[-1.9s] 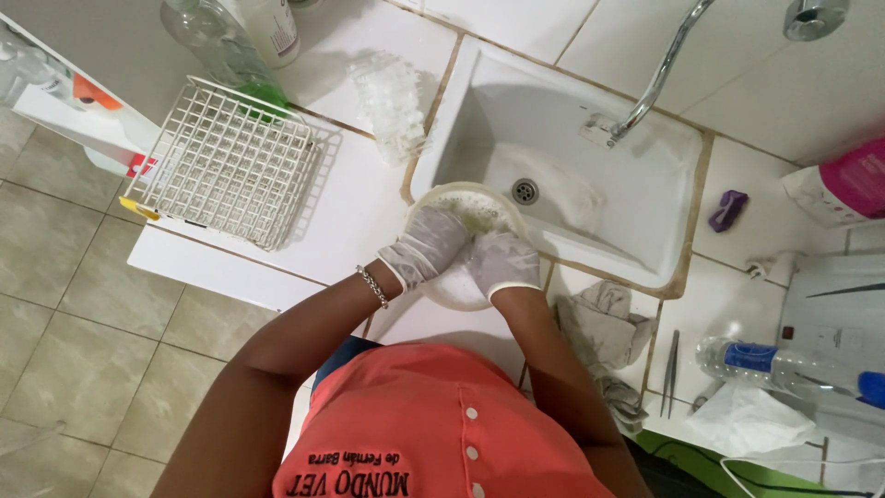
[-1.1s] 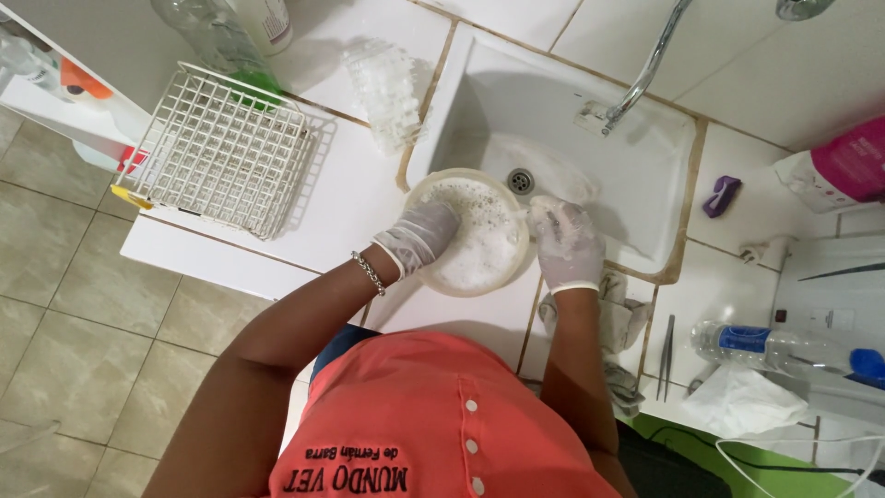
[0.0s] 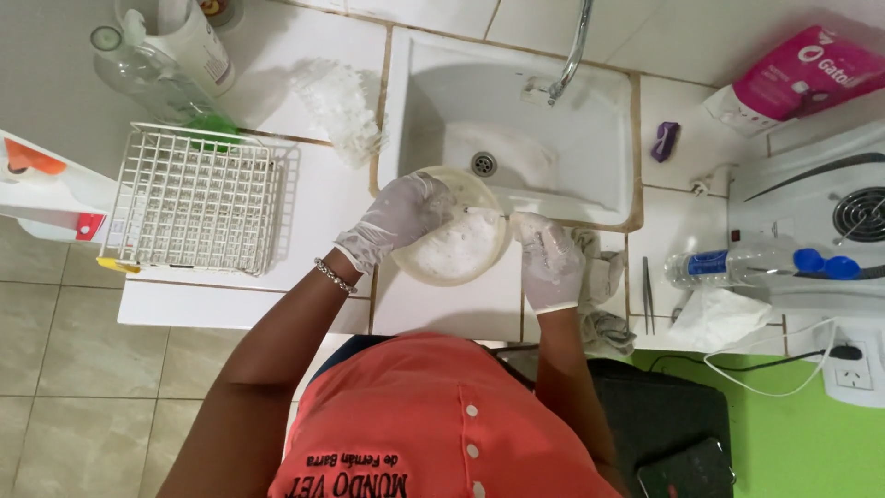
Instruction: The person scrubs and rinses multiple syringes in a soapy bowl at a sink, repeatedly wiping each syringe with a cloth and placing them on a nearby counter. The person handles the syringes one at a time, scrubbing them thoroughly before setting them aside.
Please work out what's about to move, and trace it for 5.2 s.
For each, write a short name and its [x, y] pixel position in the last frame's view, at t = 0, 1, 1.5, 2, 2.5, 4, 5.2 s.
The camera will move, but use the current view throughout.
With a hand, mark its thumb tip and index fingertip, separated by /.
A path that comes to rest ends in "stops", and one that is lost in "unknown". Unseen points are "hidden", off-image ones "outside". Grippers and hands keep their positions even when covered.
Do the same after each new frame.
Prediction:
small clear syringe tube: [445, 205] [460, 215] [452, 213] [458, 218] [464, 216] [441, 202] [440, 209]
thin cleaning brush with dark tip: [498, 214] [484, 213] [496, 205] [504, 208] [506, 203] [479, 198] hidden
left hand: [444, 216]/[449, 210] [453, 221]/[459, 215] [456, 221]/[471, 209] [461, 227]/[478, 214] [462, 221]/[488, 205] [440, 209]/[447, 190] [440, 215]/[452, 213]
right hand: [524, 224]/[518, 221] [516, 214]/[507, 213] [546, 195]/[540, 191] [561, 197]/[557, 196] [574, 189]/[555, 186] [499, 209]/[511, 182] [469, 202]/[472, 198]

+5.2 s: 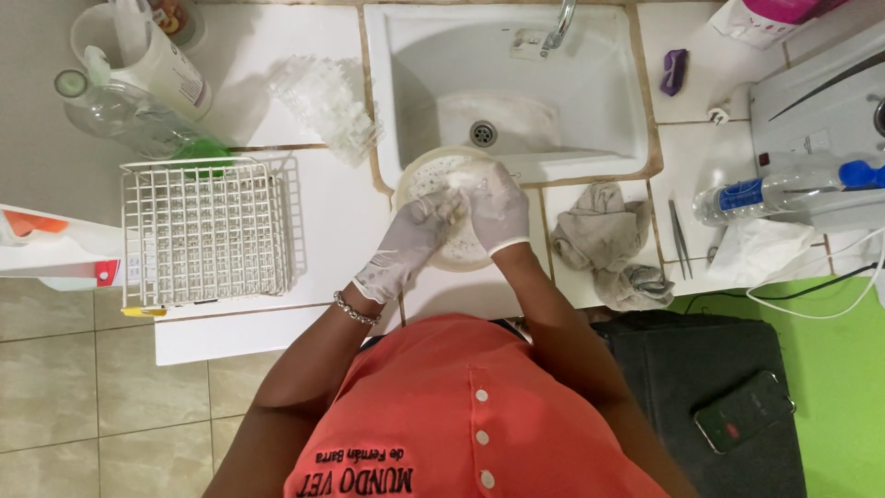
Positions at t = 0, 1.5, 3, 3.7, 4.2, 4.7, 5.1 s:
right hand: [477, 187]/[479, 183] [465, 188]/[478, 173] [457, 191]/[463, 176] [472, 224]/[480, 223] [472, 193]/[481, 179] [470, 196]/[472, 177] [470, 195]/[472, 174]

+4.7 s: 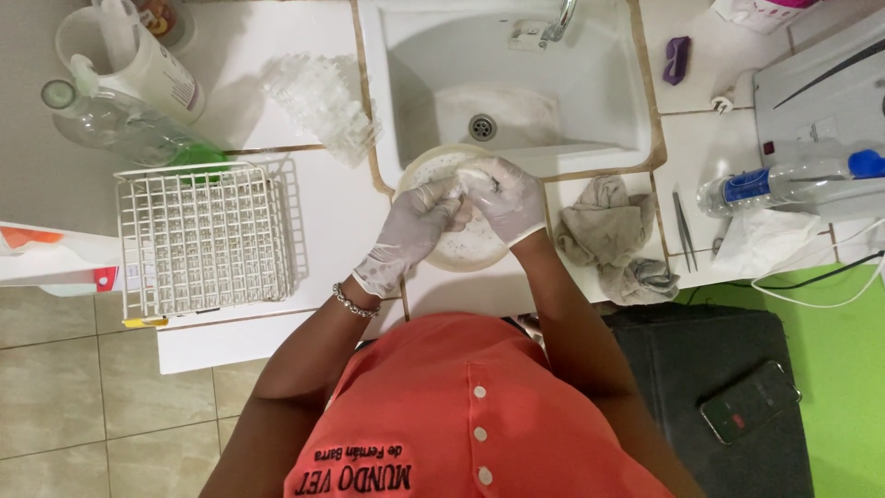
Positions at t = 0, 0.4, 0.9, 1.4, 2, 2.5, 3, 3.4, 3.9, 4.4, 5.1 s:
small clear syringe tube: [455, 192] [453, 193] [458, 199] [454, 201] [450, 206] [452, 208] [452, 208] [454, 203] [453, 193] [449, 189] [442, 178]
small white soapy cloth: [473, 177] [472, 176] [477, 181] [477, 182] [475, 191] [479, 188] [477, 191] [476, 190] [478, 185] [469, 184] [468, 204]
left hand: [459, 200]/[466, 183] [457, 200]/[466, 184] [458, 208]/[465, 192] [450, 203]/[458, 189] [452, 202]/[455, 197] [457, 202]/[459, 197] [459, 199]/[463, 190] [461, 203]/[464, 187] [462, 205]/[459, 178] [448, 197]/[448, 171] [445, 189]/[453, 174]
right hand: [466, 185]/[467, 166] [465, 184]/[467, 162] [467, 186]/[468, 163] [471, 184]/[471, 162] [461, 196]/[463, 176] [465, 194]/[464, 177] [462, 198]/[463, 178] [462, 191]/[460, 173] [467, 185]/[464, 175] [453, 192]/[458, 174] [468, 210]/[474, 191]

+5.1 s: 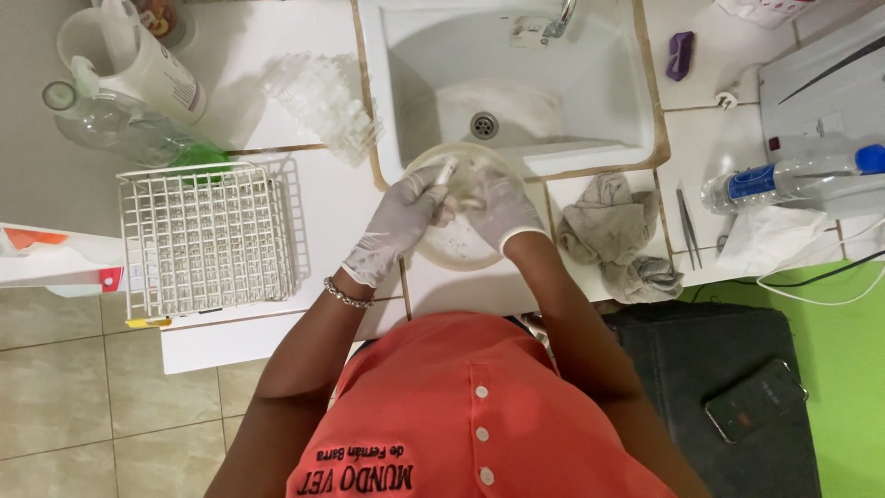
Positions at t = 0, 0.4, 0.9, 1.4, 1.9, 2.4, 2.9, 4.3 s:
small clear syringe tube: [445, 174] [438, 163] [455, 173] stops
small white soapy cloth: [472, 201] [468, 193] [481, 171] [476, 171] [496, 166] [487, 172] [481, 169] [480, 171]
right hand: [472, 207]/[478, 187] [473, 190]/[473, 187] [481, 167]/[488, 168] [467, 174]/[472, 174] [491, 158]/[500, 158] [495, 162]/[495, 150] [478, 171]/[484, 159] [471, 177]/[483, 173]

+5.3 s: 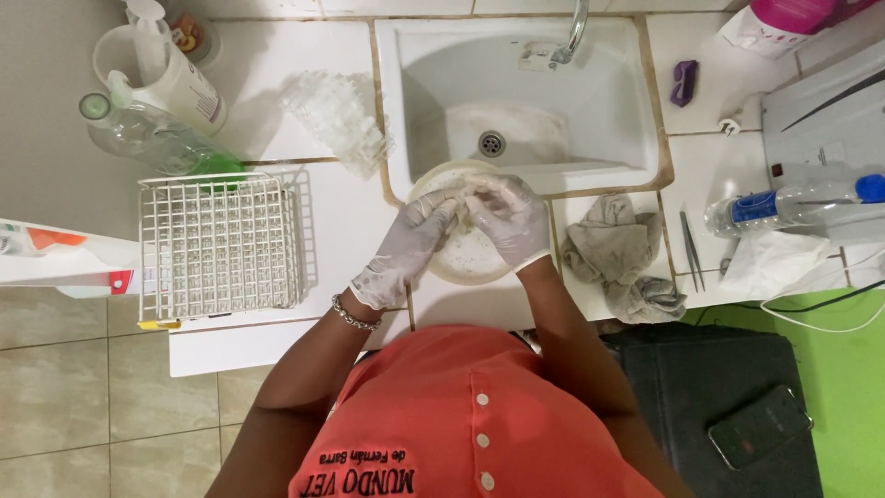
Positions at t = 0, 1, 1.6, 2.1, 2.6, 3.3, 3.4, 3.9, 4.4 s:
small clear syringe tube: [462, 198] [446, 220] hidden hidden hidden hidden hidden hidden hidden
thin cleaning brush with dark tip: hidden hidden hidden hidden hidden hidden hidden [470, 193] [484, 210]
left hand: [459, 202]/[473, 194] [450, 228]/[442, 218] [314, 94]/[311, 90] [305, 79]/[303, 78] [343, 87]/[339, 77] [426, 211]/[426, 206] [423, 209]/[423, 206] [420, 199]/[430, 182] [415, 196]/[427, 163]
right hand: [465, 200]/[472, 181] [461, 218]/[462, 212] [457, 186]/[453, 179] [459, 176]/[455, 170] [448, 206]/[454, 196] [443, 231]/[453, 219] [450, 221]/[460, 212] [491, 193]/[503, 198] [518, 208]/[526, 202]

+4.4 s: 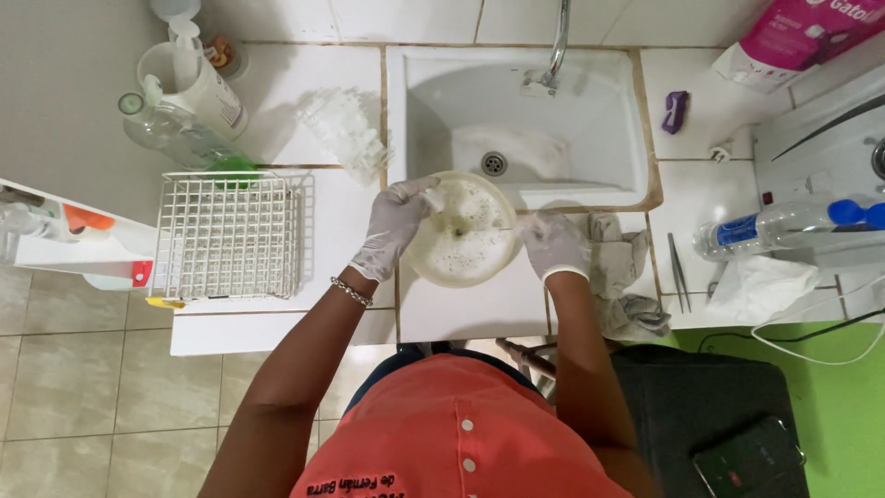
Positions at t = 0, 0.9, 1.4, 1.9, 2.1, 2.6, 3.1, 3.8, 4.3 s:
small clear syringe tube: [431, 199] hidden hidden [489, 216] [490, 216] [500, 213] [496, 214] [485, 217] [481, 220]
thin cleaning brush with dark tip: [492, 230] [520, 217] [551, 213] [543, 207] [534, 205] [519, 201] [523, 193] [504, 203] [528, 194]
left hand: [425, 209]/[439, 180] [460, 235]/[454, 242] [478, 237]/[484, 217] [483, 224]/[492, 209] [485, 224]/[493, 212] [492, 224]/[499, 211] [490, 223]/[497, 212] [487, 222]/[486, 213] [485, 227]/[478, 212]
right hand: [525, 229]/[533, 224] [519, 219]/[524, 214] [585, 195]/[584, 197] [584, 189]/[582, 192] [581, 183]/[578, 187] [526, 192]/[529, 189] [537, 176]/[535, 188] [511, 188]/[509, 185] [569, 168]/[569, 169]

